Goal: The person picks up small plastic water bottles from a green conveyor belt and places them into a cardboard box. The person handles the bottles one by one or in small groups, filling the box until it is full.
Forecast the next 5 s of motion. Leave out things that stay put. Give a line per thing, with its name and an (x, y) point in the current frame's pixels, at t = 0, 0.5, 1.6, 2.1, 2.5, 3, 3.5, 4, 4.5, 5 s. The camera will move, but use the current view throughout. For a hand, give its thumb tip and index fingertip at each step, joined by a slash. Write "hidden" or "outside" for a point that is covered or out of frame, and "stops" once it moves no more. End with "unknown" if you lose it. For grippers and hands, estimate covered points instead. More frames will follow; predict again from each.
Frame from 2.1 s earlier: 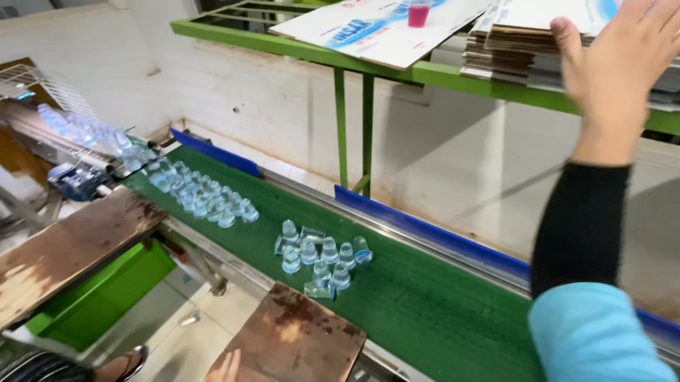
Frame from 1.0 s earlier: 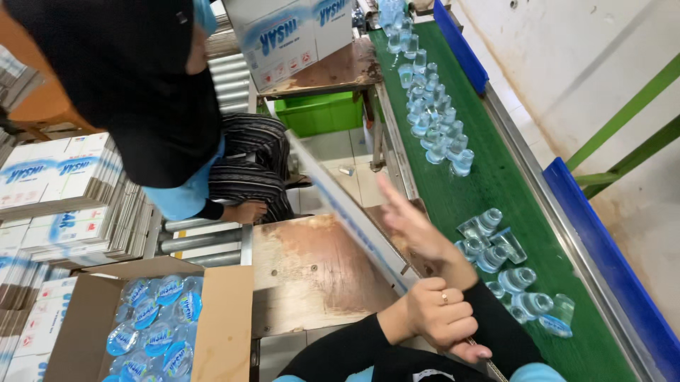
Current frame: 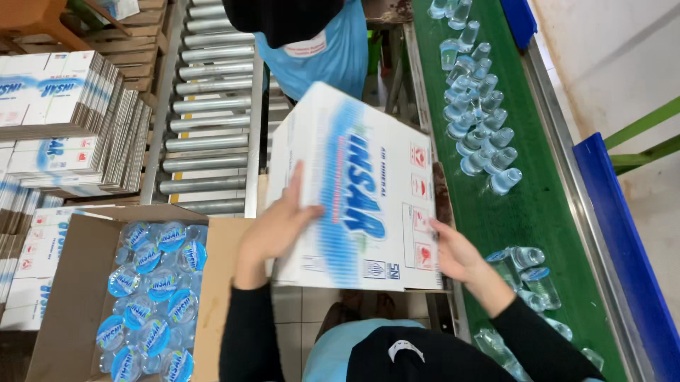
cardboard box: (356, 191) (370, 211) (343, 144) stops
bunch of water cups: hidden hidden (498, 241) (487, 266) (391, 173) (335, 152) (331, 138) (326, 123) stops
bunch of water cups: hidden hidden (524, 360) (533, 315) (472, 172) (363, 164) (361, 152) (360, 140) stops
bunch of water cups: hidden hidden hidden hidden hidden hidden (518, 293) (496, 262) (336, 146) (329, 154)
bunch of water cups: hidden hidden hidden hidden hidden hidden (541, 336) (565, 314) (362, 167) (368, 159)
left hand: (331, 222)/(310, 173) (299, 223)/(301, 207) (498, 287)/(485, 248) (490, 293)/(486, 273) (396, 203)/(383, 183) (350, 171)/(332, 159) (487, 332)/(510, 309) (472, 278)/(480, 259) (342, 171)/(343, 153) (472, 210)/(474, 175)
right hand: (435, 225)/(440, 206) (416, 237)/(434, 196) (515, 349)/(525, 345) (514, 319)/(532, 312) (462, 192)/(486, 168) (357, 184)/(356, 169) (520, 352)/(549, 334) (557, 317)/(583, 323) (349, 186)/(341, 173) (493, 262)/(503, 255)

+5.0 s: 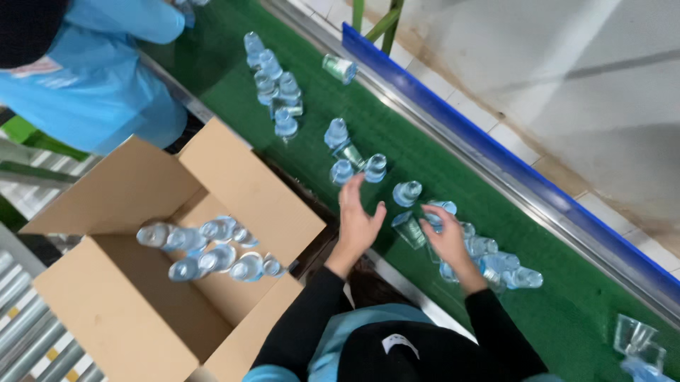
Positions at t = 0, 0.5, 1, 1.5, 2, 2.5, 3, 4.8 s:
bunch of water cups: (346, 164) (357, 177) (258, 282) (242, 294) (247, 303) (247, 303) (247, 303) hidden
bunch of water cups: (408, 195) (457, 225) (404, 207) (204, 213) (213, 210) (213, 210) (213, 210) hidden
bunch of water cups: hidden hidden (337, 180) (337, 180) (337, 180) (429, 223) (268, 232) (204, 239)
bunch of water cups: hidden hidden hidden (411, 199) (451, 217) (491, 236) (448, 201) (511, 262)
bunch of water cups: hidden hidden hidden (274, 54) (274, 54) (274, 54) (274, 54) (384, 176)
left hand: (372, 207)/(349, 180) (366, 199)/(375, 183) (281, 292)/(256, 284) (264, 309)/(254, 284) (391, 246)/(390, 233) (439, 221)/(425, 223) (278, 231)/(241, 229) (406, 179)/(412, 188)
right hand: (420, 226)/(422, 213) (449, 226)/(451, 207) (409, 212)/(402, 194) (211, 217)/(183, 214) (454, 221)/(462, 199) (480, 243)/(489, 238) (437, 202)/(443, 195) (517, 260)/(505, 265)

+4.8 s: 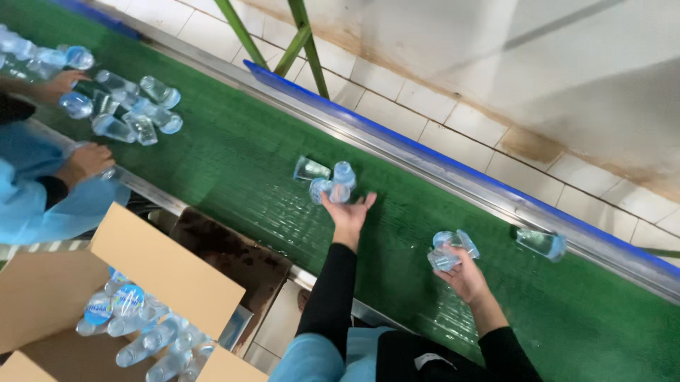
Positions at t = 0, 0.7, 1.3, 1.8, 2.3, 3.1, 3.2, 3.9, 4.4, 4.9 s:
bunch of water cups: (452, 250) (215, 301) (161, 305) (161, 305) hidden hidden hidden hidden hidden hidden
bunch of water cups: (329, 180) (153, 290) (172, 292) (151, 315) (172, 300) hidden hidden hidden hidden hidden
plastic water cup: hidden outside outside (442, 250) outside hidden hidden hidden hidden hidden
bunch of water cups: hidden outside outside outside outside (285, 195) (280, 196) outside outside outside
bunch of water cups: hidden hidden hidden hidden hidden (377, 201) (396, 196) (219, 270) (189, 361) (201, 343)
left hand: (323, 191)/(341, 194) (127, 354)/(105, 338) (165, 328)/(133, 320) (112, 354)/(127, 339) (121, 338)/(152, 332) (318, 205)/(295, 206) (295, 204)/(305, 205) outside outside outside
right hand: (450, 250)/(446, 254) (232, 363)/(202, 327) (208, 287)/(200, 279) (443, 253)/(470, 238) (196, 346)/(173, 344) (371, 216)/(379, 201) (390, 200)/(388, 200) (234, 276)/(215, 269) outside/(188, 367) (205, 373)/(189, 354)

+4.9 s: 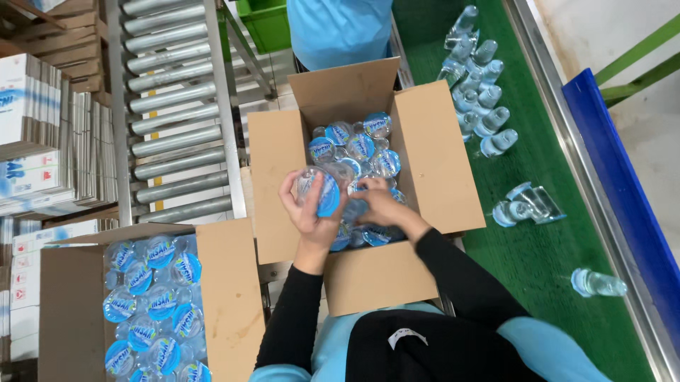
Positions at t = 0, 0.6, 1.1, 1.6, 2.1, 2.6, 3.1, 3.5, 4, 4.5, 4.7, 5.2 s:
bunch of water cups: (322, 189) (348, 212) hidden hidden hidden hidden hidden hidden hidden hidden hidden hidden
bunch of water cups: (367, 210) (384, 219) hidden hidden hidden hidden hidden hidden hidden hidden hidden hidden
bunch of water cups: hidden (554, 235) (569, 285) (553, 254) (434, 223) (344, 160) (350, 172) (350, 172) hidden hidden hidden hidden
bunch of water cups: hidden (542, 244) (554, 321) (582, 331) (538, 248) (377, 143) (389, 155) (389, 155) hidden hidden hidden hidden
bunch of water cups: hidden hidden hidden hidden hidden (540, 257) (547, 285) (580, 337) (340, 217) (372, 207) hidden hidden
bunch of water cups: hidden hidden hidden hidden hidden (564, 283) (568, 337) outside (408, 228) (411, 204) hidden hidden
bunch of water cups: hidden hidden hidden hidden hidden hidden hidden hidden (583, 309) (583, 309) (583, 309) (556, 339)
bunch of water cups: hidden hidden hidden hidden hidden hidden hidden hidden (605, 336) (605, 336) (602, 368) outside
left hand: (349, 202)/(332, 182) (360, 226)/(362, 225) (553, 295)/(576, 288) (543, 282)/(544, 262) (441, 255)/(425, 223) (367, 184)/(338, 155) (524, 329)/(535, 296) (563, 359)/(563, 338) (356, 238)/(339, 224) (454, 275)/(460, 254) (566, 352)/(582, 298) (543, 365)/(554, 376)
right hand: (351, 231)/(351, 209) (398, 233)/(384, 226) (559, 323)/(567, 315) (561, 330)/(583, 323) (521, 257)/(532, 226) (377, 172)/(368, 140) (537, 335)/(578, 346) outside (404, 231)/(401, 202) (501, 283)/(536, 273) (561, 351)/(579, 356) (587, 375)/outside

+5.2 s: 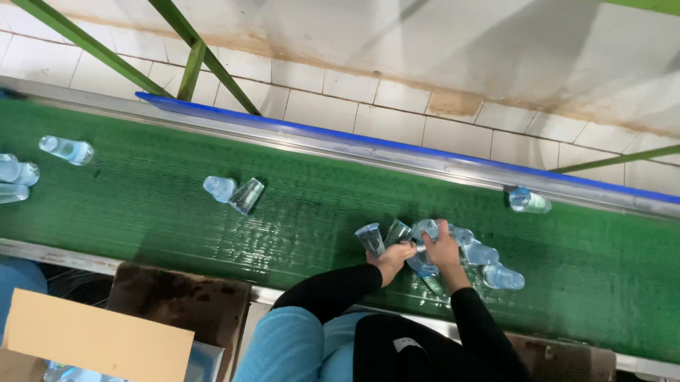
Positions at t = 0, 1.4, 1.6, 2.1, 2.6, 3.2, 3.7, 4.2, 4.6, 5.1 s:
bunch of water cups: (382, 238) outside outside outside hidden hidden hidden hidden hidden hidden
bunch of water cups: (427, 242) outside outside outside hidden hidden hidden hidden hidden hidden
bunch of water cups: hidden outside outside outside (218, 193) (275, 188) outside outside outside outside
bunch of water cups: hidden hidden (294, 290) (294, 290) (427, 224) (424, 249) (187, 274) outside outside outside
bunch of water cups: hidden hidden hidden hidden hidden hidden hidden hidden (129, 252) (229, 233)
bunch of water cups: hidden hidden hidden hidden hidden hidden hidden hidden (146, 229) (284, 201)
left hand: (395, 264)/(407, 260) outside outside (102, 352)/(115, 326) (234, 200)/(219, 193) (268, 184)/(287, 177) (35, 375)/outside (70, 375)/outside (95, 344)/outside (283, 230)/(241, 220)
right hand: (417, 234)/(432, 225) outside outside/(158, 378) (214, 378)/(196, 359) (412, 241)/(423, 224) (435, 282)/(424, 256) (235, 294)/(208, 265) (76, 354)/(50, 309) (11, 367)/outside (301, 221)/(307, 192)

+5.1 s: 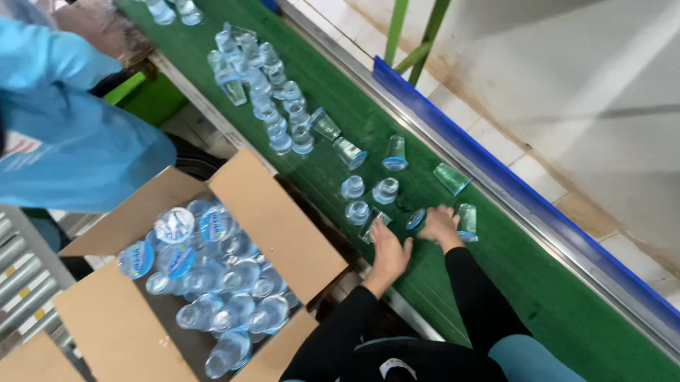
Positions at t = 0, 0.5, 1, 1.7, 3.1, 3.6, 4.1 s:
bunch of water cups: (370, 223) (370, 239) (192, 300) (198, 303) (198, 303) hidden hidden
bunch of water cups: (419, 219) (438, 213) (352, 208) (240, 263) (240, 263) hidden hidden
bunch of water cups: hidden hidden hidden (361, 220) (244, 329) (266, 318) (266, 318)
bunch of water cups: hidden hidden hidden (437, 264) (440, 247) (300, 285) (306, 284)
cardboard box of water cups: (37, 363) (37, 363) (37, 363) (37, 363) (37, 363) outside outside
left hand: (415, 245)/(382, 217) (395, 258)/(391, 249) (240, 305)/(205, 301) (348, 271)/(342, 249) (287, 338)/(245, 324) outside outside
right hand: (413, 240)/(428, 218) (456, 210)/(428, 216) (350, 238)/(355, 213) (430, 254)/(449, 244) (453, 288)/(441, 254) (342, 336)/(297, 290) (324, 310)/(313, 288)

